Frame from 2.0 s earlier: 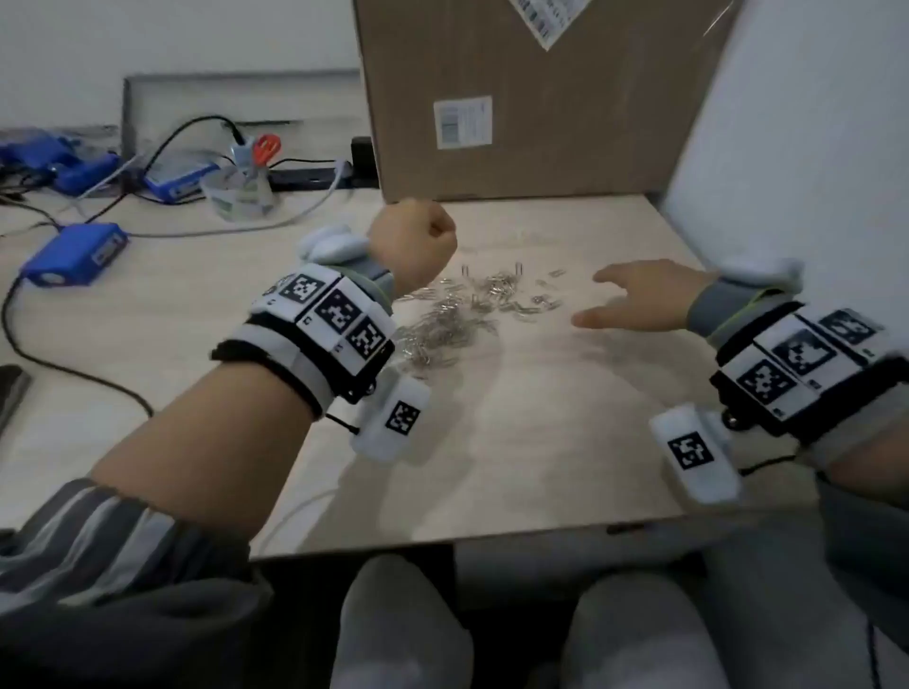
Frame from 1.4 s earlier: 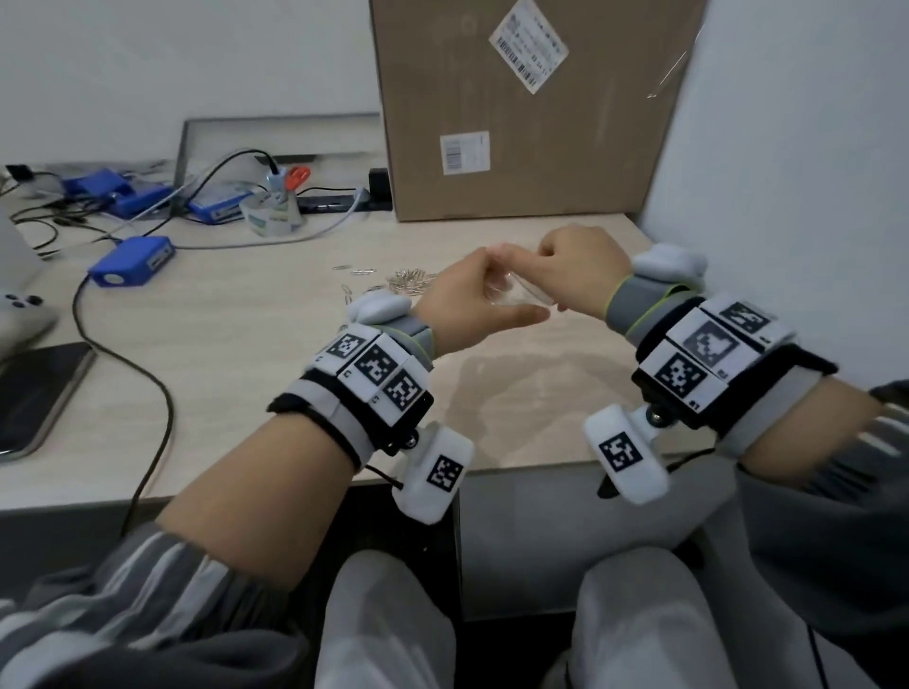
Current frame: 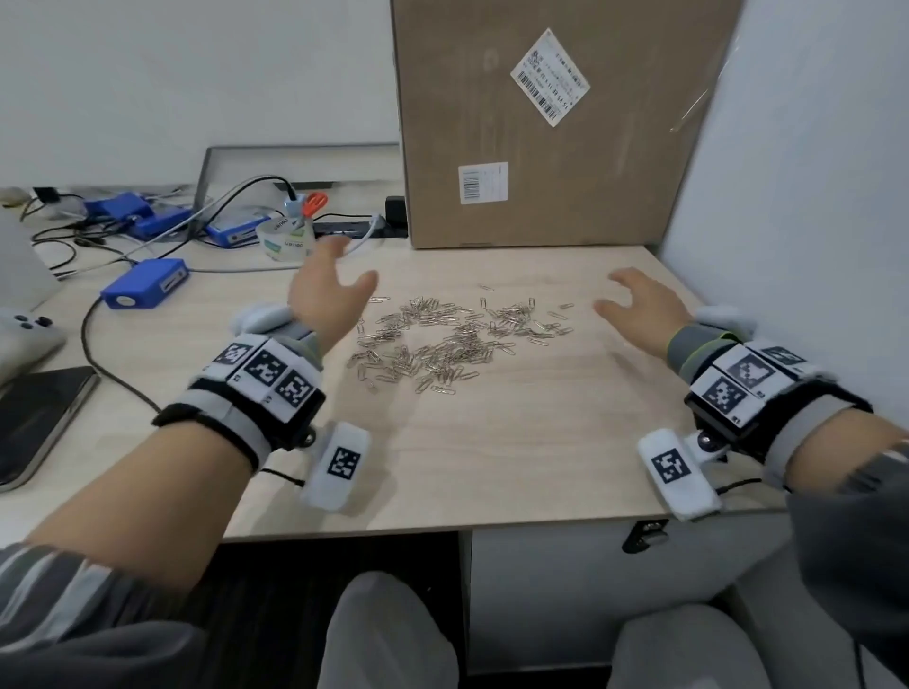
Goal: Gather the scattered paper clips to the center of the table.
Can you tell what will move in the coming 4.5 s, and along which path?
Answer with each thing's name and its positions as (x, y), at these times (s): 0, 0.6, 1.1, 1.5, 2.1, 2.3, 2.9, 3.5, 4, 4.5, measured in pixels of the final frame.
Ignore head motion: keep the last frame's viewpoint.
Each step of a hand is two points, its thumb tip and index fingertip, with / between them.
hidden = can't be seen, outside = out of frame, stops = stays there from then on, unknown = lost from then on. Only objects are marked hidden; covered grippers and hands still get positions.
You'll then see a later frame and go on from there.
round transparent plastic box: hidden (301, 331) (301, 331) (301, 331) (301, 331) (301, 331) (301, 331) (301, 331) (301, 331) (337, 315)
pile of silver paper clips: (443, 341) (468, 331) (474, 357) (476, 361) (475, 360) (474, 363) stops
left hand: (374, 270)/(340, 239) (492, 306)/(466, 324) (404, 255)/(380, 264) (465, 285)/(450, 319) (463, 284)/(466, 303) (472, 312)/(468, 329) (412, 324)/(380, 334) (438, 298)/(432, 304) (436, 311)/(430, 324) (383, 273)/(382, 244)
right hand: (595, 299)/(610, 273) (498, 338)/(505, 320) (549, 291)/(569, 278) (487, 311)/(487, 301) (473, 296)/(473, 305) (476, 318)/(466, 313) (519, 337)/(542, 327) (507, 311)/(511, 299) (502, 314)/(500, 313) (518, 307)/(503, 309)

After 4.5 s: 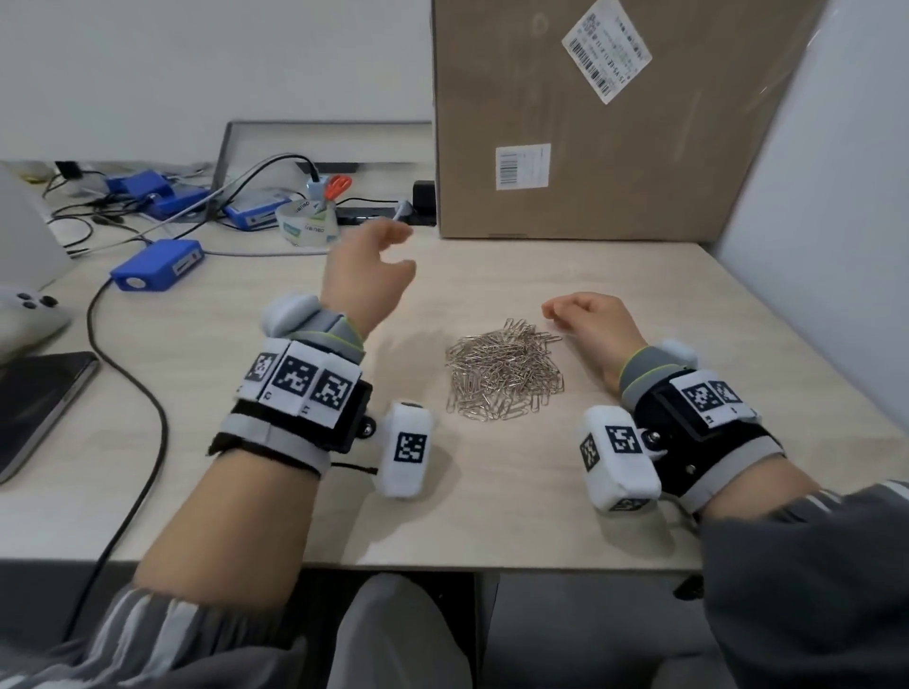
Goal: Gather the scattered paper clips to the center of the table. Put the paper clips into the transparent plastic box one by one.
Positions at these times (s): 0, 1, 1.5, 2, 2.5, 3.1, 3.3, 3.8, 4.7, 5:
round transparent plastic box: (356, 308) (449, 269) (460, 297) (469, 300) (493, 317) (493, 320) (490, 312) (471, 299) (503, 330) (507, 328)
left hand: (410, 262)/(410, 230) (482, 250)/(454, 255) (491, 285)/(455, 276) (500, 296)/(481, 280) (527, 322)/(494, 274) (529, 339)/(504, 291) (521, 319)/(492, 282) (497, 294)/(462, 273) (528, 338)/(511, 301) (533, 341)/(522, 306)
right hand: (560, 307)/(542, 308) (509, 336)/(508, 314) (509, 359)/(503, 337) (526, 336)/(523, 334) (541, 276)/(542, 272) (505, 309)/(495, 302) (514, 299)/(502, 289) (494, 372)/(493, 335) (527, 285)/(526, 275) (505, 305)/(500, 298)

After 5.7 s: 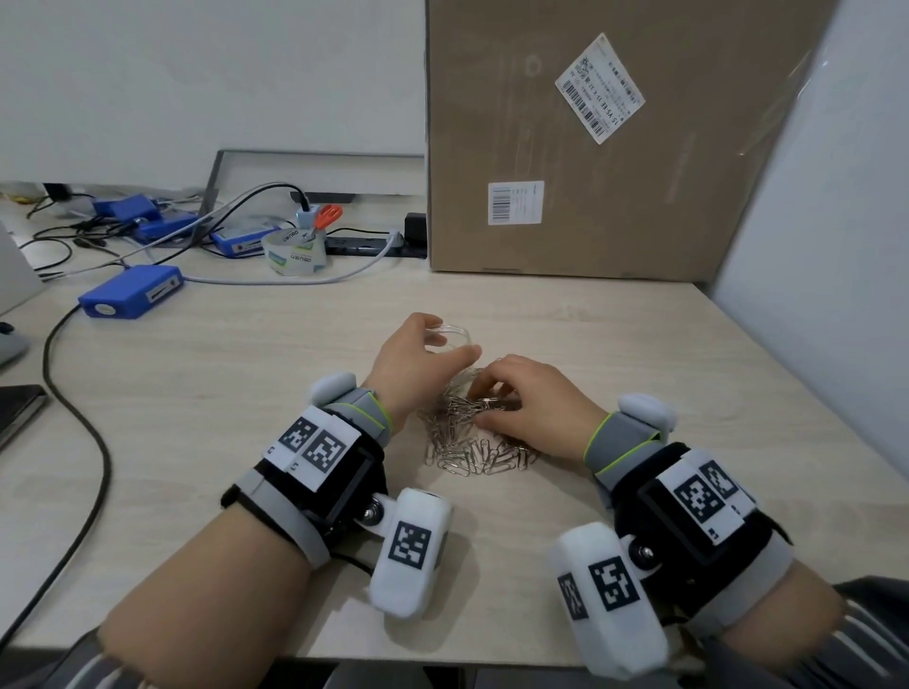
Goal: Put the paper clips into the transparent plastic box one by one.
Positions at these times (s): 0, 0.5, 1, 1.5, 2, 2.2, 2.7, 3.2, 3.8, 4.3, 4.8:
round transparent plastic box: (447, 345) (447, 348) (490, 370) (453, 341) (461, 344) (461, 345) (491, 373) (499, 377) (460, 346) (446, 328) (448, 334)
left hand: (478, 340)/(441, 316) (480, 344)/(447, 320) (521, 393)/(509, 334) (483, 344)/(449, 307) (488, 346)/(456, 313) (489, 347)/(457, 314) (519, 395)/(502, 332) (527, 409)/(510, 333) (491, 352)/(444, 299) (473, 328)/(428, 290) (478, 335)/(434, 298)
right hand: (471, 418)/(469, 396) (500, 367)/(497, 360) (494, 343)/(486, 328) (492, 379)/(517, 360) (515, 397)/(519, 391) (534, 383)/(526, 386) (520, 322)/(519, 320) (516, 321)/(516, 316) (510, 347)/(510, 342) (456, 433)/(450, 391) (498, 395)/(485, 395)

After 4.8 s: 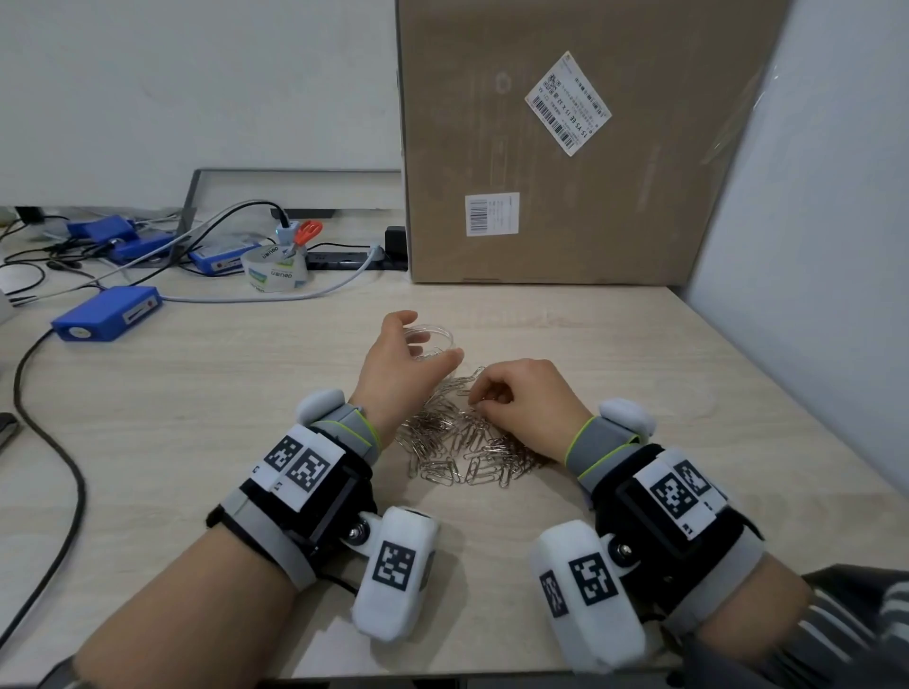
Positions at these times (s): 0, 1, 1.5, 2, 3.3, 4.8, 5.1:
round transparent plastic box: (429, 345) (454, 365) (444, 362) (444, 362) (412, 339) (473, 383) (458, 361)
pile of silver paper clips: (466, 439) (466, 439) (466, 439) (466, 439) (452, 433) (500, 440) (500, 440)
left hand: (458, 346)/(414, 310) (484, 376)/(446, 321) (474, 365)/(434, 322) (476, 367)/(437, 323) (438, 331)/(402, 305) (501, 402)/(486, 336) (488, 374)/(455, 319)
right hand: (480, 404)/(467, 404) (487, 357)/(490, 346) (479, 434)/(493, 401) (506, 399)/(496, 397) (427, 442)/(432, 386) (466, 359)/(464, 352) (488, 340)/(487, 346)

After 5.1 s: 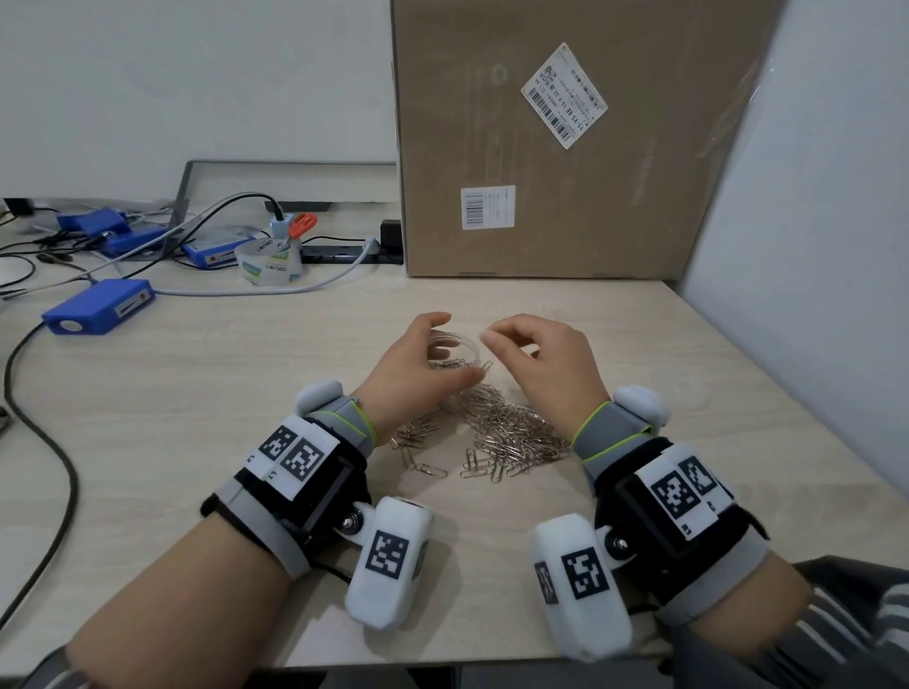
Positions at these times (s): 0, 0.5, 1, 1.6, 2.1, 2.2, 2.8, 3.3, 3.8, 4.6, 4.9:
round transparent plastic box: (453, 354) (445, 356) (445, 356) (452, 362) (483, 383) (484, 385) (441, 355) (445, 356) (454, 366) (446, 353) (444, 349)
left hand: (483, 367)/(450, 312) (473, 362)/(441, 318) (474, 362)/(441, 319) (482, 370)/(454, 324) (513, 414)/(501, 341) (517, 414)/(505, 342) (470, 359)/(435, 316) (474, 361)/(441, 320) (484, 374)/(453, 326) (476, 354)/(446, 319) (472, 346)/(441, 317)
right hand: (483, 333)/(481, 339) (491, 419)/(504, 382) (506, 420)/(506, 400) (519, 359)/(516, 356) (494, 334)/(498, 323) (482, 353)/(480, 338) (464, 436)/(471, 374) (496, 404)/(485, 399) (520, 352)/(510, 349) (499, 407)/(501, 373) (521, 463)/(507, 400)

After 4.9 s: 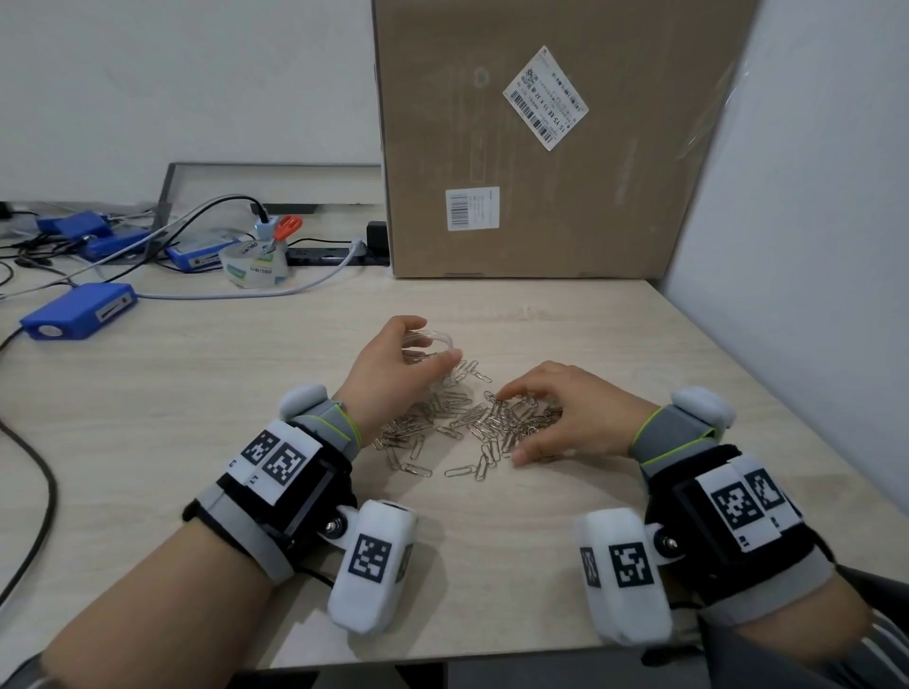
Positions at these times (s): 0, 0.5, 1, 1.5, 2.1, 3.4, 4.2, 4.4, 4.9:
round transparent plastic box: (429, 349) (433, 355) (466, 380) (462, 373) (425, 350) (471, 382) (452, 363) (435, 355) (427, 356)
left hand: (456, 345)/(425, 317) (462, 358)/(432, 321) (493, 400)/(471, 335) (493, 389)/(464, 326) (454, 349)/(413, 312) (501, 407)/(478, 338) (485, 375)/(448, 315) (465, 360)/(426, 310) (455, 357)/(417, 315)
right hand: (505, 461)/(491, 398) (516, 402)/(510, 394) (510, 322)/(516, 310) (465, 359)/(462, 352) (450, 420)/(468, 367) (477, 357)/(474, 343) (512, 318)/(498, 344) (552, 333)/(568, 390) (518, 346)/(521, 384)

